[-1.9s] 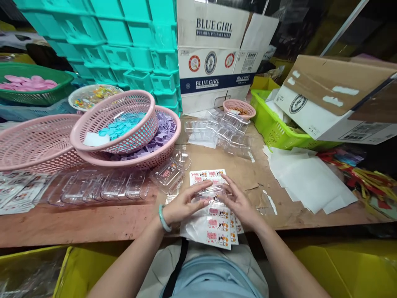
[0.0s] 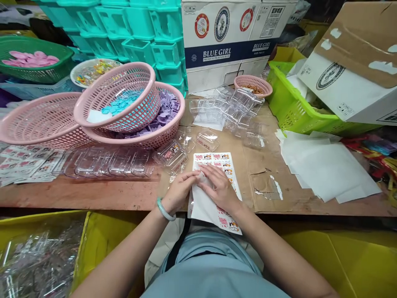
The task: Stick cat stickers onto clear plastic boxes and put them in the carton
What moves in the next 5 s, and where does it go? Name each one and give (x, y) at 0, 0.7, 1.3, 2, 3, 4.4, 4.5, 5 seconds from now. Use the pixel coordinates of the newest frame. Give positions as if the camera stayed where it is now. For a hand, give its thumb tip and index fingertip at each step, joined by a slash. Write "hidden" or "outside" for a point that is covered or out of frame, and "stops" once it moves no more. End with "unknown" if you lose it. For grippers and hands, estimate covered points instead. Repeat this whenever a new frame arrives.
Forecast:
half-used cat sticker sheet: (214, 207) (208, 200) stops
clear plastic box: (252, 139) (252, 139) (252, 139) (252, 139) (248, 151) (206, 179) stops
cat sticker: (205, 178) (228, 164) (220, 170) (227, 167) (262, 149) (208, 181) stops
left hand: (201, 177)/(204, 178) (197, 177)/(197, 176) (209, 168)/(212, 169) (221, 169)/(222, 175) (251, 151)/(240, 145) (200, 172)/(208, 168) stops
right hand: (200, 182)/(197, 167) (235, 160)/(227, 155) (214, 184)/(227, 158) (223, 182)/(230, 159) (244, 162)/(261, 150) (209, 179)/(211, 187) stops

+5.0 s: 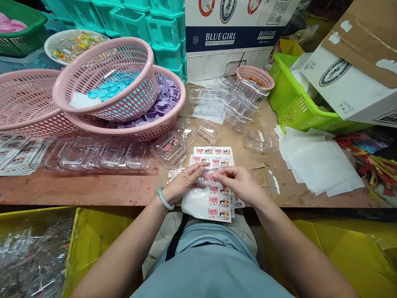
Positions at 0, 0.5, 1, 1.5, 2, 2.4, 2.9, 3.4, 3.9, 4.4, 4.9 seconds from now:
half-used cat sticker sheet: (208, 197) (208, 197) (208, 197) (208, 197) (209, 190) (216, 190) (217, 204) (225, 200) (221, 188) stops
clear plastic box: (210, 175) (209, 175) (213, 174) (183, 182) (163, 178) stops
cat sticker: (213, 175) (213, 176) (215, 176) (185, 184) hidden hidden hidden hidden hidden hidden hidden
cat sticker: hidden hidden hidden hidden hidden hidden (215, 169) (224, 162) (257, 152) (244, 164) (294, 152)
left hand: (205, 168)/(212, 164) (214, 176)/(211, 165) (213, 181)/(210, 167) (176, 189)/(175, 172) (181, 193)/(180, 177) (205, 171)/(194, 157) (218, 177)/(221, 180) (225, 173)/(229, 173) (215, 170)/(212, 156) (242, 156)/(243, 160) (251, 145)/(258, 139)
right hand: (213, 175)/(213, 181) (217, 172)/(225, 183) (215, 176)/(221, 162) (195, 173)/(188, 165) (211, 194)/(214, 168) (223, 218)/(213, 201) (213, 174)/(210, 162) (223, 169)/(222, 159) (268, 147)/(260, 143) (240, 168)/(251, 149) (302, 148)/(298, 149)

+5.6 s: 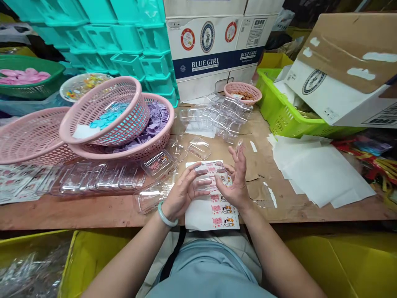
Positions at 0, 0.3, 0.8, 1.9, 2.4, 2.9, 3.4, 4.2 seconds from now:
clear plastic box: (210, 176) (207, 185) (204, 187) (203, 187) stops
cat sticker: (238, 149) (227, 170) (207, 189) (206, 189) stops
left hand: (196, 170)/(202, 163) (201, 196)/(203, 176) (200, 200)/(203, 177) stops
right hand: (217, 176)/(240, 150) (231, 172)/(232, 171) (208, 184)/(212, 190) (206, 184)/(211, 190) (206, 189)/(207, 191) (206, 186)/(212, 190) (204, 186)/(210, 190) (202, 186)/(208, 191)

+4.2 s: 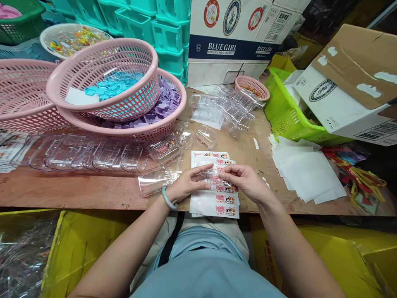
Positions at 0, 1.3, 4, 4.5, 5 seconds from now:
clear plastic box: (156, 180) (156, 180) (164, 168) outside outside
clear plastic box: (213, 175) (220, 175) (156, 156) hidden outside
clear plastic box with cat sticker: (164, 148) (164, 148) (161, 152) outside outside
left hand: (211, 188)/(214, 165) (219, 178)/(215, 171) (143, 162)/(139, 152) unknown
right hand: (219, 174)/(221, 180) (231, 178)/(227, 170) unknown

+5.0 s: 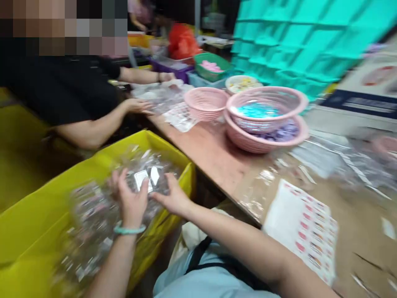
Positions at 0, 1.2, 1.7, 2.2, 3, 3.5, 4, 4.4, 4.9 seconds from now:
half-used cat sticker sheet: (299, 232) (299, 232) (299, 232) (299, 232) (311, 225) (304, 202) (309, 206) stops
clear plastic box: (304, 175) (200, 186) (101, 245) hidden hidden hidden hidden hidden hidden
clear plastic box: (285, 168) (196, 176) (101, 236) hidden hidden hidden hidden hidden hidden
left hand: (151, 179)/(133, 170) (200, 196)/(186, 183) unknown
right hand: (155, 197)/(163, 175) (207, 191)/(200, 175) (98, 268)/(110, 248) (199, 226)/(199, 217) (307, 249)/(305, 234) (312, 235)/(329, 221) (311, 231)/(336, 222) (322, 234)/(327, 224) (329, 238)/(331, 227)

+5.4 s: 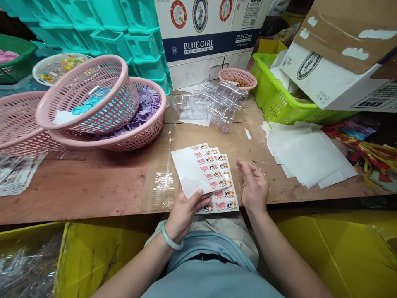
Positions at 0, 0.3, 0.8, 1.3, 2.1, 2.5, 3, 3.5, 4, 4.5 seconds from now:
half-used cat sticker sheet: (198, 170) (195, 168) (196, 168) (200, 169) (202, 169) (205, 178) stops
cat sticker: hidden hidden hidden (222, 181) (232, 175) (245, 162) (219, 155) (247, 109) (229, 126) (224, 109)
clear plastic box: hidden hidden hidden hidden hidden hidden hidden (220, 110) (203, 131) (197, 129)
left hand: (205, 188)/(205, 181) (210, 187)/(210, 178) (209, 186)/(209, 178) (212, 187)/(211, 178) (212, 189)/(210, 177) (187, 198)/(176, 182) (214, 154)/(218, 156) (226, 124)/(222, 124) (208, 134)/(201, 135) (197, 130)/(189, 124)
right hand: (237, 170)/(234, 167) (214, 191)/(214, 182) (219, 188)/(218, 181) (224, 185)/(220, 181) (241, 171)/(239, 171) (246, 168)/(247, 164) (223, 160)/(223, 156) (229, 120)/(244, 116) (216, 143)/(233, 124) (207, 127)/(224, 111)

